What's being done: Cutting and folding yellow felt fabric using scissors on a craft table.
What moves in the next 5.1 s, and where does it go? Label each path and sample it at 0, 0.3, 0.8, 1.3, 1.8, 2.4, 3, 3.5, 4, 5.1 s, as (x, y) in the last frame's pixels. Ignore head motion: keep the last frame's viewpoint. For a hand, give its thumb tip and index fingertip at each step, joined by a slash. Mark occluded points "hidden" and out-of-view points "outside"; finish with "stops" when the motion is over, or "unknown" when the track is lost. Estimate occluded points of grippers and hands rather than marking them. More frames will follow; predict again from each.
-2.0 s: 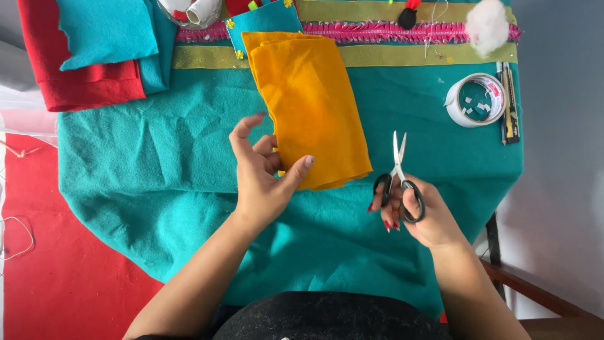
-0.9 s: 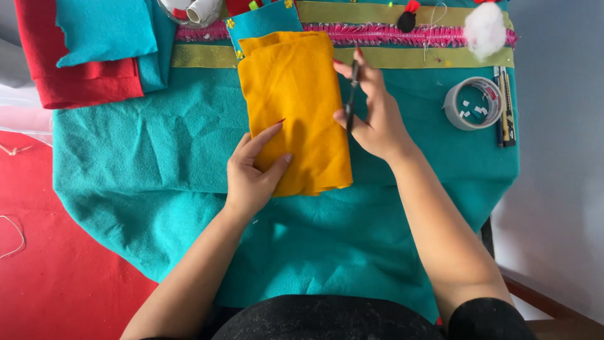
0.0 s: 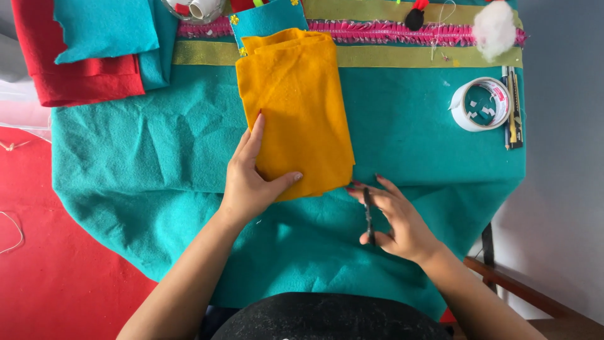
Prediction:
yellow felt fabric: (296, 114) (300, 114) (302, 115) (300, 113) (314, 107) (304, 106) stops
black-handled scissors: (368, 215) (376, 215) (360, 213) (368, 193) (360, 191) (365, 191) (374, 191) (363, 189) (369, 187) (366, 193)
left hand: (297, 174)/(259, 112) (295, 175)/(278, 121) (304, 182)/(303, 161) (296, 180)/(294, 149) (326, 145)/(328, 113) (336, 170)/(358, 127) (339, 180)/(350, 127) (342, 158)/(352, 127) (343, 162)/(354, 131) (356, 162)/(371, 138)
right hand: (354, 248)/(355, 200) (390, 224)/(356, 236) (386, 219)/(343, 236) (391, 199)/(350, 213) (379, 200)/(339, 207) (389, 210)/(342, 206) (406, 206)/(352, 213) (396, 196)/(343, 211) (403, 196)/(350, 210) (387, 208)/(349, 215)

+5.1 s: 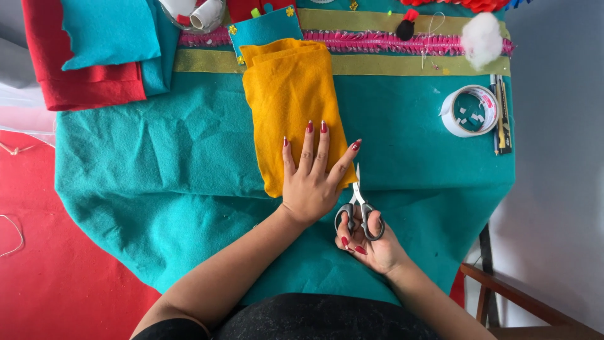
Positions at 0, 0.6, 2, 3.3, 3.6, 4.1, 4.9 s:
black-handled scissors: (357, 196) (356, 189) (360, 190) (358, 186) (359, 186) (360, 175) (370, 167)
left hand: (346, 165)/(358, 142) (344, 167)/(366, 151) (343, 167)/(356, 145) (336, 170)/(346, 141) (336, 171)/(347, 141) (335, 173)/(349, 144) (337, 173)/(344, 144)
right hand: (378, 211)/(341, 218) (383, 198)/(339, 207) (388, 197)/(344, 214) (375, 194)/(344, 203) (374, 194)/(344, 204) (381, 180)/(346, 196) (397, 173)/(359, 193)

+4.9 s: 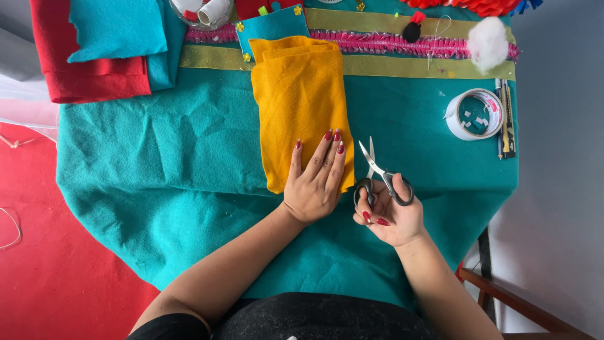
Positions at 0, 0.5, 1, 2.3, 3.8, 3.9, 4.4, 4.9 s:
black-handled scissors: (374, 168) (370, 169) (367, 167) (365, 162) (375, 171) (369, 170) (355, 160) (355, 155)
left hand: (342, 173)/(349, 144) (343, 173)/(350, 146) (344, 174)/(349, 148) (343, 174)/(344, 142) (326, 178)/(333, 139) (326, 178)/(332, 138) (331, 183)/(343, 146) (334, 185)/(351, 151)
right hand: (400, 175)/(362, 194) (397, 172)/(361, 196) (395, 170)/(359, 195) (388, 162)/(354, 190) (400, 178)/(365, 199) (391, 172)/(358, 196) (370, 159)/(334, 176) (374, 149)/(332, 165)

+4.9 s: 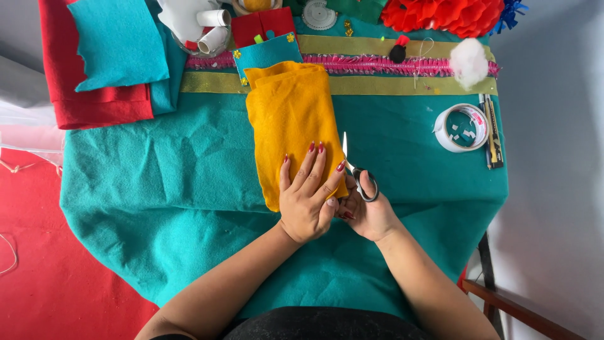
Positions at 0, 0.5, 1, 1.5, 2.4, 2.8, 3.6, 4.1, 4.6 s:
black-handled scissors: (350, 168) (347, 169) (345, 167) (349, 167) (346, 162) (348, 156) (351, 165) (370, 162) (347, 152)
left hand: (331, 198)/(346, 165) (333, 201)/(350, 170) (331, 202)/(351, 171) (314, 198)/(327, 163) (307, 193)/(321, 158) (312, 186)/(325, 150) (292, 163)/(313, 127) (290, 171)/(300, 128) (308, 179)/(323, 141)
right hand: (367, 162)/(329, 179) (358, 172)/(334, 188) (353, 172)/(337, 187) (369, 163)/(332, 182) (363, 160)/(335, 182) (364, 155)/(331, 179) (371, 163)/(339, 194) (394, 163)/(356, 192) (368, 152)/(334, 182)

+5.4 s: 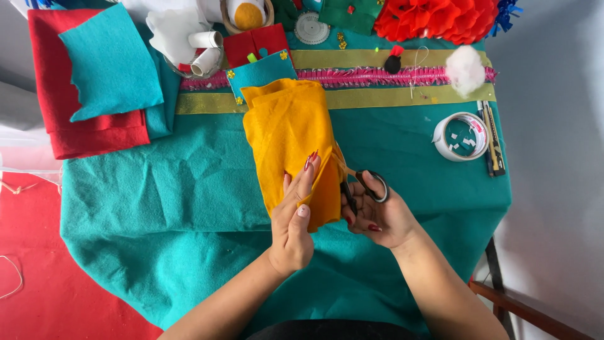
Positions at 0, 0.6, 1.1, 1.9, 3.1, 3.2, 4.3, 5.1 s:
black-handled scissors: (348, 172) (347, 168) (377, 182) (348, 173) (344, 168) (344, 167) (345, 175) (354, 169)
left hand: (302, 205)/(312, 165) (322, 215)/(337, 177) (303, 210)/(309, 170) (334, 221)/(348, 186) (317, 224)/(324, 186) (319, 224)/(327, 187) (318, 225)/(328, 189) (277, 205)/(288, 175)
right hand: (368, 173)/(338, 200) (370, 169)/(334, 195) (397, 185)/(363, 211) (360, 164)/(321, 176) (357, 168)/(331, 191) (357, 168)/(331, 192) (347, 172)/(342, 196) (368, 168)/(339, 193)

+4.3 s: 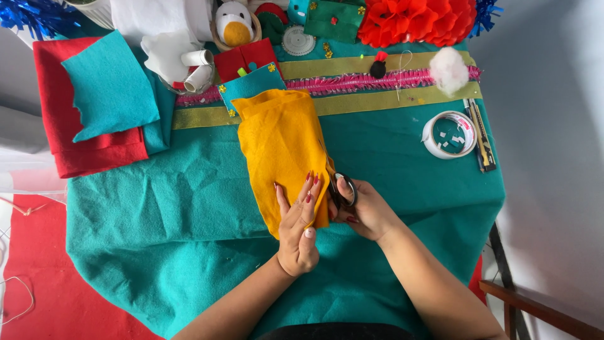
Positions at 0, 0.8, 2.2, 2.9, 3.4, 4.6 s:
black-handled scissors: (335, 178) (343, 172) (334, 164) (330, 155) (332, 152) (322, 129)
left hand: (308, 227)/(315, 191) (270, 211)/(280, 181) (269, 207)/(270, 174) (307, 225)/(310, 186) (316, 230)/(326, 193) (321, 233)/(334, 199)
right hand: (336, 175)/(333, 199) (357, 170)/(331, 196) (344, 159)/(325, 186) (336, 154)/(324, 178) (335, 149)/(336, 177) (322, 124)/(318, 148)

